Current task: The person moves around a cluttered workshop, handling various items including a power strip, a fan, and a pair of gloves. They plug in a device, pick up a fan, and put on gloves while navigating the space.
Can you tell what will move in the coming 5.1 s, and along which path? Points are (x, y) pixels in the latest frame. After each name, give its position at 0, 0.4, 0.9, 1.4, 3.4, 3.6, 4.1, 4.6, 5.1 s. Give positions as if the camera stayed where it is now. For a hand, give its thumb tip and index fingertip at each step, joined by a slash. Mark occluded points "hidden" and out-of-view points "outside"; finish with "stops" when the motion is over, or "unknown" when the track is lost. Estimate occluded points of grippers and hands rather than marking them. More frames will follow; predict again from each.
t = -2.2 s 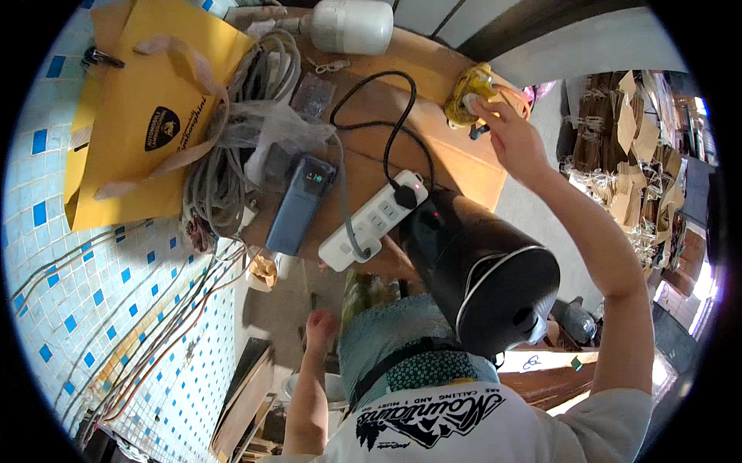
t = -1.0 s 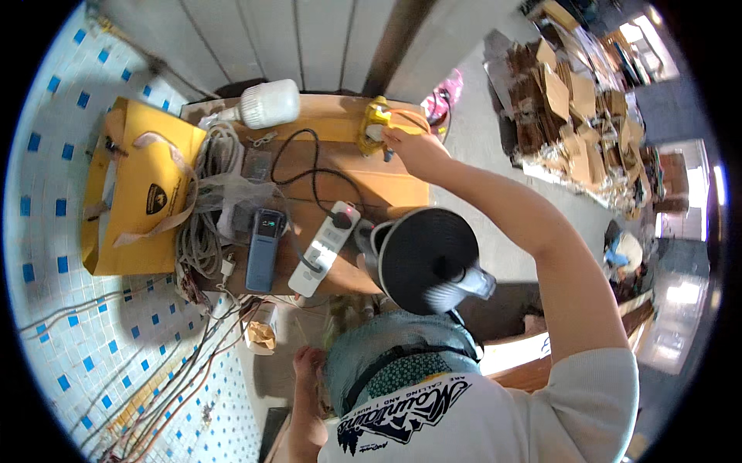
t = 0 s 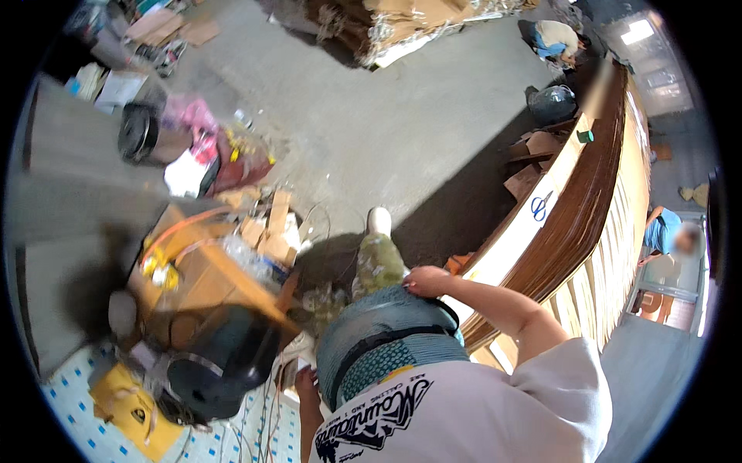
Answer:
left hand: (309, 368)/(309, 365) (325, 304)/(325, 304) (386, 155)/(382, 160) (449, 99)/(446, 101) (493, 138)/(488, 139) (480, 138)/(476, 139) (481, 111)/(476, 112) (514, 69)/(511, 71) (544, 68)/(540, 67)
right hand: (409, 285)/(403, 281) (445, 217)/(439, 216) (479, 227)/(475, 226) (497, 187)/(492, 187) unknown

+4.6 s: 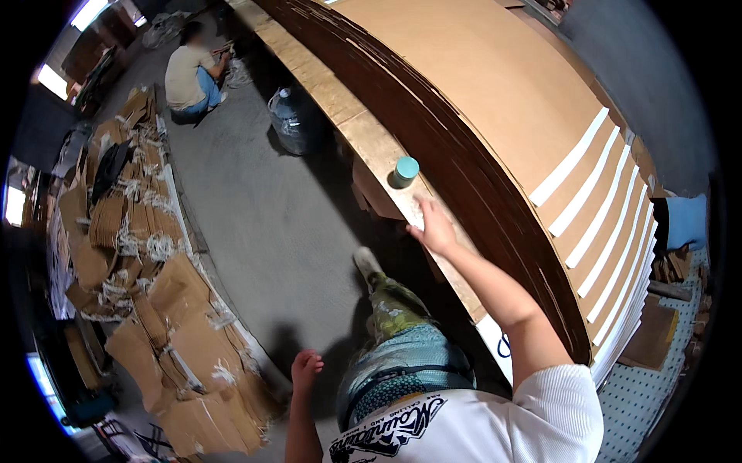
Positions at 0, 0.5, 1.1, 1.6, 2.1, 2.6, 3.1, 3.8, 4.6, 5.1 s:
teal lidded cup: (405, 171) (391, 180) (281, 153) (180, 164) (158, 131) (128, 104) (112, 100) (121, 61) (132, 32) (125, 35)
thin wooden stick: hidden hidden (400, 124) (409, 171) (353, 135) (243, 79) (146, 96) (144, 60) (178, 30) hidden
left hand: (313, 356)/(314, 352) (282, 274)/(277, 270) (286, 168)/(286, 138) (195, 170)/(181, 156) (166, 132)/(156, 127) (137, 100)/(128, 102) (118, 96)/(111, 99) (125, 58)/(121, 62) (134, 30)/(132, 33) (128, 32)/(125, 35)
right hand: (412, 230)/(417, 199) (394, 193)/(397, 169) (306, 152)/(323, 142) (411, 185)/(416, 186) (355, 146)/(348, 148) (252, 85)/(255, 87) (157, 94)/(161, 96) (151, 60)/(154, 60) (180, 32)/(180, 34) (167, 23)/(169, 24)

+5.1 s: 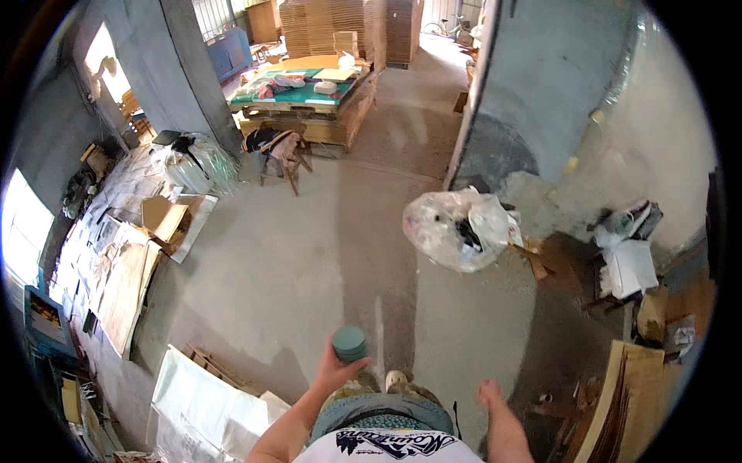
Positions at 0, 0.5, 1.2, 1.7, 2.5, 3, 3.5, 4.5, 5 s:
teal lidded cup: (349, 344) (331, 177) (325, 88) (316, 81) (316, 80) hidden hidden hidden hidden
thin wooden stick: hidden hidden (393, 104) (392, 123) (367, 105) (362, 127) (373, 139) (525, 322) (596, 362)
left hand: (371, 358)/(351, 332) (341, 183)/(328, 176) (333, 91)/(322, 87) (320, 84)/(313, 79) (323, 89)/(317, 87) (374, 112)/(377, 114) (378, 153)/(381, 159) (515, 289)/(510, 290) (568, 337)/(563, 338)
right hand: (483, 384)/(483, 387) (438, 241)/(440, 246) (402, 115)/(402, 118) (391, 124)/(390, 126) (363, 113)/(361, 119) (354, 145)/(354, 152) (361, 160)/(359, 168) (491, 349)/(480, 352) (569, 390)/(564, 384)

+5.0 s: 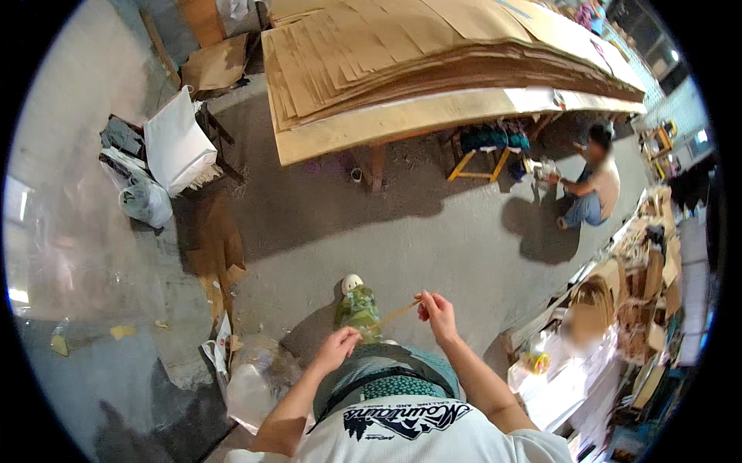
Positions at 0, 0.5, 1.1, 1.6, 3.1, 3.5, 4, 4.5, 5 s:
thin wooden stick: (392, 316) (342, 236) (276, 188) (273, 182) hidden hidden hidden hidden hidden
left hand: (356, 337)/(359, 340) (340, 246)/(343, 247) (297, 245)/(302, 246) (257, 253)/(259, 254) (263, 229)/(259, 234) (256, 233)/(255, 236) (221, 241)/(220, 246) (284, 186)/(285, 189) (399, 160)/(399, 164)
right hand: (423, 295)/(414, 302) (348, 226)/(349, 227) (293, 197)/(302, 202) (272, 200)/(275, 205) (324, 168)/(330, 165) (239, 224)/(239, 227) (304, 224)/(308, 229) (330, 262)/(330, 264) (410, 248)/(409, 249)

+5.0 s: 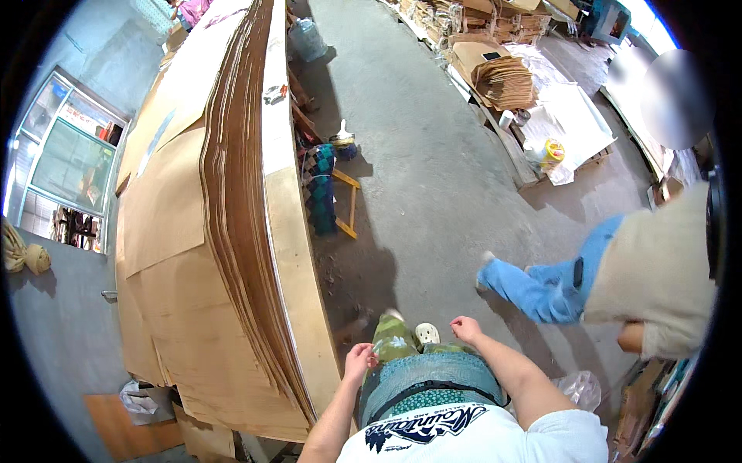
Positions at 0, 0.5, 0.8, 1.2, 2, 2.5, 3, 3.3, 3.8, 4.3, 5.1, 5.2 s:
dirty work glove with orange cuff: (275, 94) (275, 94) (275, 94) (275, 94) (291, 47) (306, 48) (341, 66) (357, 85) (356, 117) (362, 184) (391, 194) (391, 196)
yellow stool with argyle knit cushion: (321, 189) (321, 189) (321, 189) (321, 189) (321, 189) (321, 189) (321, 189) (321, 189) (321, 189) (324, 183) (343, 192) (342, 193)
left hand: (372, 347)/(375, 345) (353, 212)/(358, 214) (342, 152)/(344, 155) (296, 113)/(296, 118) (296, 39)/(288, 45) (308, 43)/(307, 47) (349, 68)/(345, 71) (362, 85)/(360, 86) (359, 122)/(357, 125) (343, 179)/(343, 188) (366, 194)/(367, 204) (366, 195)/(369, 206)
right hand: (455, 326)/(454, 324) (430, 227)/(429, 231) (417, 167)/(414, 170) (434, 94)/(434, 97) (290, 34)/(286, 39) (309, 44)/(309, 46) (331, 63)/(335, 65) (355, 78)/(357, 83) (345, 121)/(345, 128) (321, 150)/(323, 162) (344, 166)/(339, 176) (345, 167)/(339, 177)

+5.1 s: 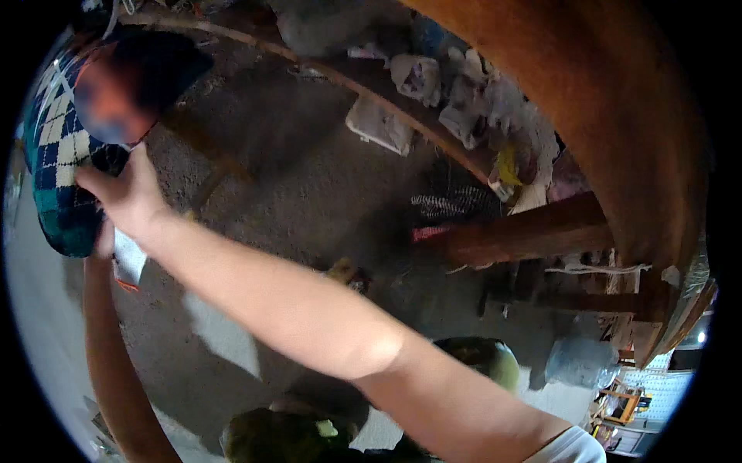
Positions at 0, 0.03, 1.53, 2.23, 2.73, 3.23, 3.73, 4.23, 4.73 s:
white knit glove with purple cuff: (464, 119) (464, 119) hidden (457, 109) (441, 127) (307, 288) (346, 270) (299, 281) (283, 289)
left hand: (120, 200)/(111, 186) (115, 198)/(109, 187) (282, 287)/(289, 278) (288, 295)/(297, 289) (306, 293)/(314, 283) (274, 289)/(304, 269) (239, 281)/(261, 248) (303, 302)/(309, 278) (282, 297)/(279, 268)
right hand: (86, 166)/(102, 132) (86, 166)/(103, 130) (406, 81)/(422, 60) (465, 127)/(475, 128) (468, 153)/(482, 134) (427, 267)/(415, 251) (441, 245)/(431, 230) (338, 337)/(335, 314) (439, 137)/(451, 124)

